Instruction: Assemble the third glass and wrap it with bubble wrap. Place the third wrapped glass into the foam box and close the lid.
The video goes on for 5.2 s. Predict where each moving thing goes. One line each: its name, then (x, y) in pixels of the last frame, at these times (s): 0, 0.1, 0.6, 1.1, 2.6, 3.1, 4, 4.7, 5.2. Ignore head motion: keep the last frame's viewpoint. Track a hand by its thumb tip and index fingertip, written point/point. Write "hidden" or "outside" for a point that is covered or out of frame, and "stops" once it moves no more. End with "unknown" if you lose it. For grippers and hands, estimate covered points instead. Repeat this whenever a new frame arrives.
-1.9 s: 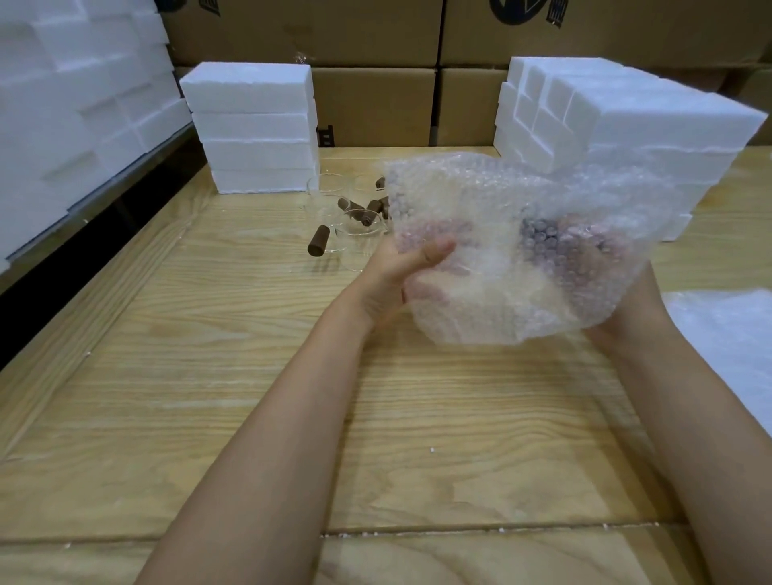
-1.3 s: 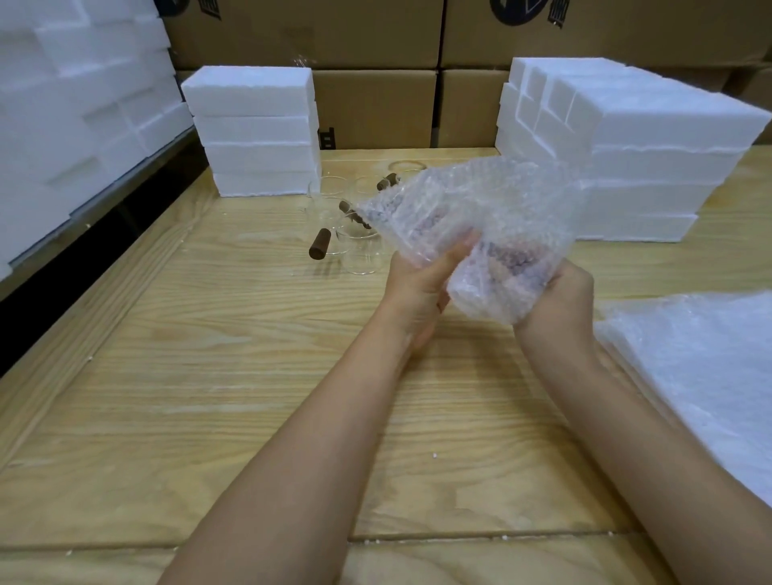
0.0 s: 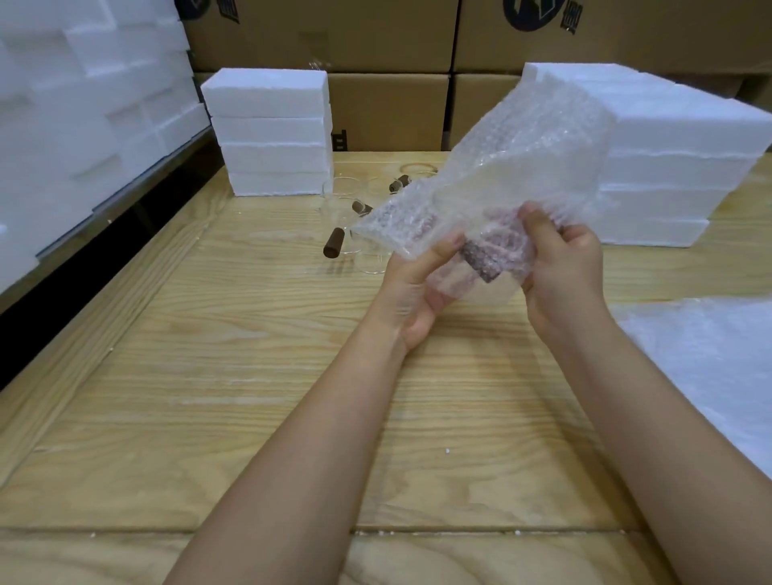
wood-handled glass in bubble wrap: (464, 241) (467, 243) (470, 272) (448, 276) (448, 290) (452, 283) (467, 270) (316, 212) (263, 250)
left hand: (477, 235)/(461, 222) (475, 239)/(472, 222) (446, 264)/(446, 265) (446, 287)/(445, 271) (432, 288)/(458, 250) (438, 286)/(455, 245) (452, 264)/(430, 239) (321, 217)/(284, 187) (279, 255)/(231, 228)
right hand: (520, 205)/(512, 216) (531, 204)/(520, 217) (514, 219)/(525, 232) (438, 277)/(448, 251) (445, 281)/(451, 238) (450, 279)/(461, 249) (492, 243)/(498, 253) (480, 249)/(463, 252) (484, 255)/(466, 258)

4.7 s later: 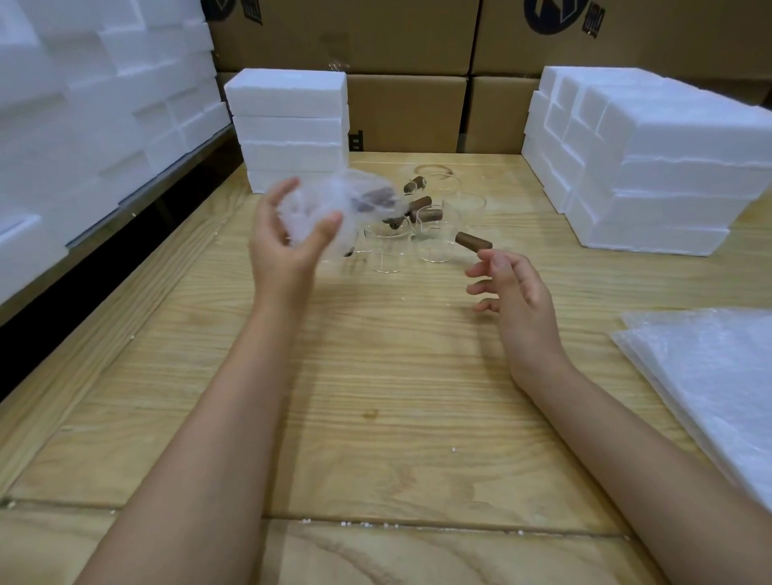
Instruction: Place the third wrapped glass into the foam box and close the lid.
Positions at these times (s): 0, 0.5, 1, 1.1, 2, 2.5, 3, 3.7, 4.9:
wood-handled glass in bubble wrap: (332, 211) (279, 247) (276, 258) (276, 258) (276, 258) (276, 258) (276, 258) (276, 258) (312, 228)
white foam box base: (700, 130) (700, 130) (700, 130) (700, 130) hidden hidden (586, 249) (455, 334) (457, 343)
white foam box lid: (690, 179) (690, 179) (690, 179) (690, 179) hidden hidden (595, 276) stops
left hand: (337, 216)/(302, 186) (295, 251)/(249, 224) unknown

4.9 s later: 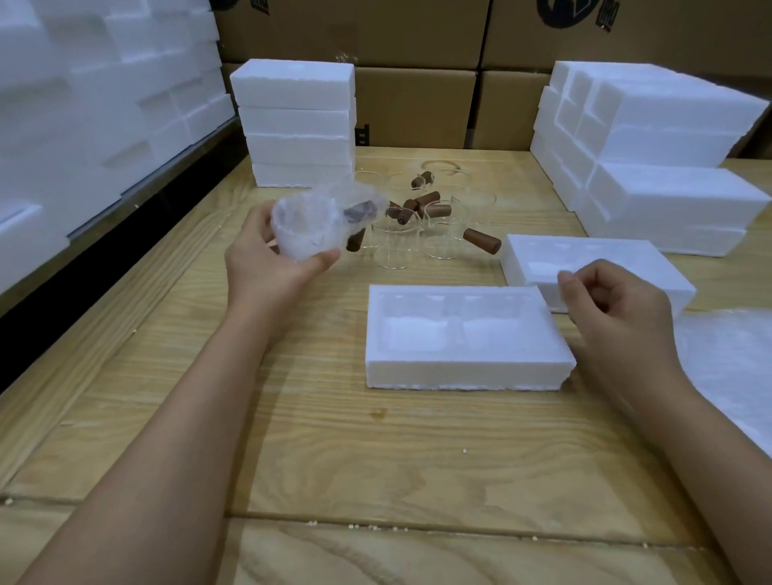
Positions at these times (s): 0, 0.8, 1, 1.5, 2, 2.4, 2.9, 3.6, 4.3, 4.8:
wood-handled glass in bubble wrap: (318, 222) (438, 247) (442, 244) (445, 257) (439, 263) (447, 300) (454, 308) stops
white foam box lid: (596, 265) (596, 265) (596, 265) (596, 265) (596, 265) (596, 265) (596, 265) (613, 254) (514, 189) (512, 228)
left hand: (339, 248)/(294, 206) (448, 294)/(415, 211) (451, 299)/(413, 186) (412, 222)/(431, 226) (403, 249)/(409, 238) (409, 311)/(413, 296) (417, 324)/(429, 308) (380, 286)/(397, 266) (374, 225)/(375, 212) (388, 249)/(391, 186)
right hand: (558, 275)/(565, 305) (490, 269)/(495, 233) (501, 252)/(507, 226) (508, 229)/(508, 274) (497, 242)/(498, 271) (494, 286)/(503, 293) (495, 317)/(509, 314) (587, 282)/(567, 263) (544, 260)/(555, 263) (635, 192)/(597, 165)

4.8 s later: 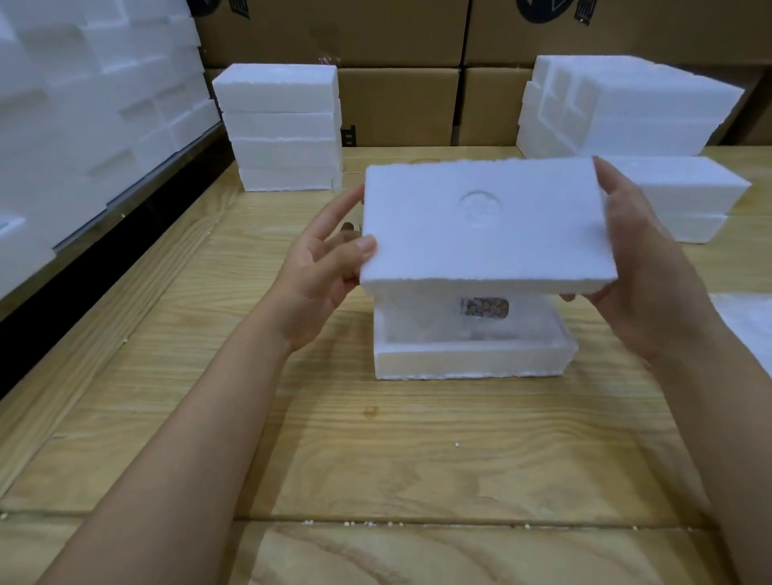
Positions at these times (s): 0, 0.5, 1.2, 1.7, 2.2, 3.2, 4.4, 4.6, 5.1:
white foam box base: (470, 338) (470, 338) (466, 354) (464, 353) (464, 314) (223, 204) (242, 238) (249, 234) (280, 207)
white foam box lid: (485, 224) (483, 274) (471, 288) (471, 289) (467, 258) (209, 140) (234, 189) (241, 186) (273, 165)
left hand: (373, 249)/(374, 187) (393, 298)/(381, 252) (375, 290)/(378, 242) (386, 352)/(384, 257) (373, 307)/(376, 233) (143, 173)/(175, 148) (221, 237)/(185, 185) (230, 222)/(198, 186) (250, 182)/(229, 163)
right hand: (611, 184)/(575, 159) (555, 242)/(534, 233) (533, 253)/(553, 231) (538, 383)/(538, 264) (534, 309)/(528, 234) (268, 201)/(301, 121) (277, 195)/(294, 172) (279, 196)/(299, 175) (323, 262)/(317, 244)

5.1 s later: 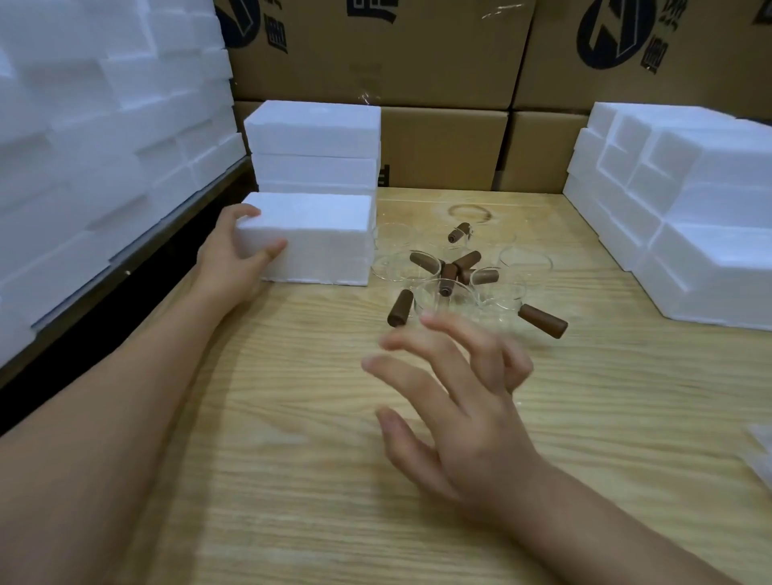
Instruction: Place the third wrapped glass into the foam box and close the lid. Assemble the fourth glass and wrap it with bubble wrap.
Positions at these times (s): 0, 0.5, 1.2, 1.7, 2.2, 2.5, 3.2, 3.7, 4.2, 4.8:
clear glass with wooden handle: (496, 299) (496, 299) (494, 303) (556, 341) (512, 352) (516, 362) (515, 355) (501, 351) (508, 349) (521, 369)
left hand: (278, 235)/(256, 211) (285, 229)/(235, 188) (494, 364)/(502, 355) (573, 412)/(474, 277) (544, 404)/(515, 327) (543, 402)/(523, 325) (517, 389)/(520, 318) (524, 389)/(511, 313) (527, 389)/(518, 314) (533, 393)/(531, 325)
right hand: (383, 383)/(373, 352) (482, 329)/(466, 311) (547, 297)/(532, 319) (640, 341)/(623, 357) (603, 336)/(569, 357) (564, 320)/(554, 349) (480, 375)/(536, 335) (510, 362)/(528, 338) (490, 389)/(535, 340) (547, 325)/(578, 361)

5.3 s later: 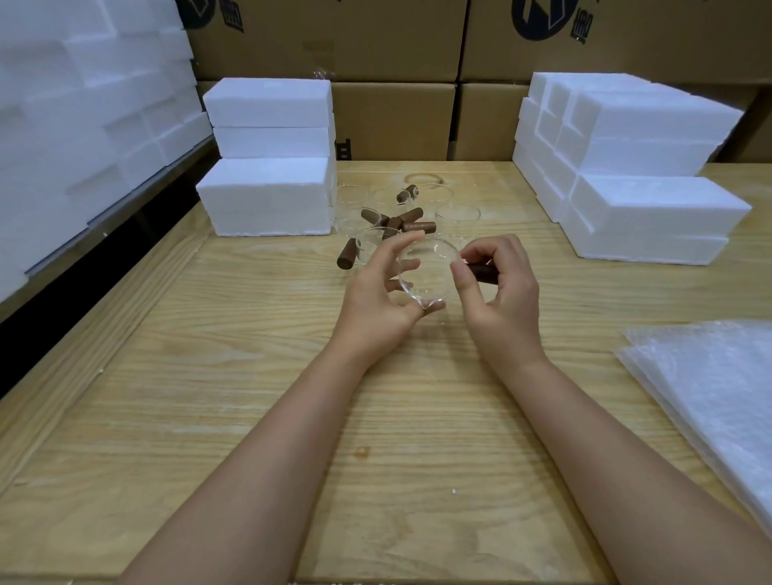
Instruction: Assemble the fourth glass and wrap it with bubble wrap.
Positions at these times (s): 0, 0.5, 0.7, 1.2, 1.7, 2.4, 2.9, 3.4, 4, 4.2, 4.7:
clear glass with wooden handle: (429, 271) (423, 258) (420, 255) (428, 251) (427, 270) (436, 275) (417, 264) (424, 269) (428, 276) stops
left hand: (446, 302)/(426, 231) (444, 294)/(420, 230) (445, 288)/(424, 223) (452, 307)/(395, 195) (454, 297)/(429, 221) (435, 301)/(432, 233) (445, 291)/(419, 222) (445, 294)/(422, 226) (447, 304)/(430, 230) (449, 305)/(432, 236) (433, 302)/(427, 237)
right hand: (456, 262)/(461, 259) (451, 261)/(465, 241) (474, 252)/(477, 238) (490, 236)/(485, 252) (484, 232)/(470, 252) (396, 280)/(451, 252) (428, 267)/(435, 244) (402, 294)/(438, 252) (454, 246)/(453, 270) (456, 246)/(458, 269) (396, 279)/(448, 252)

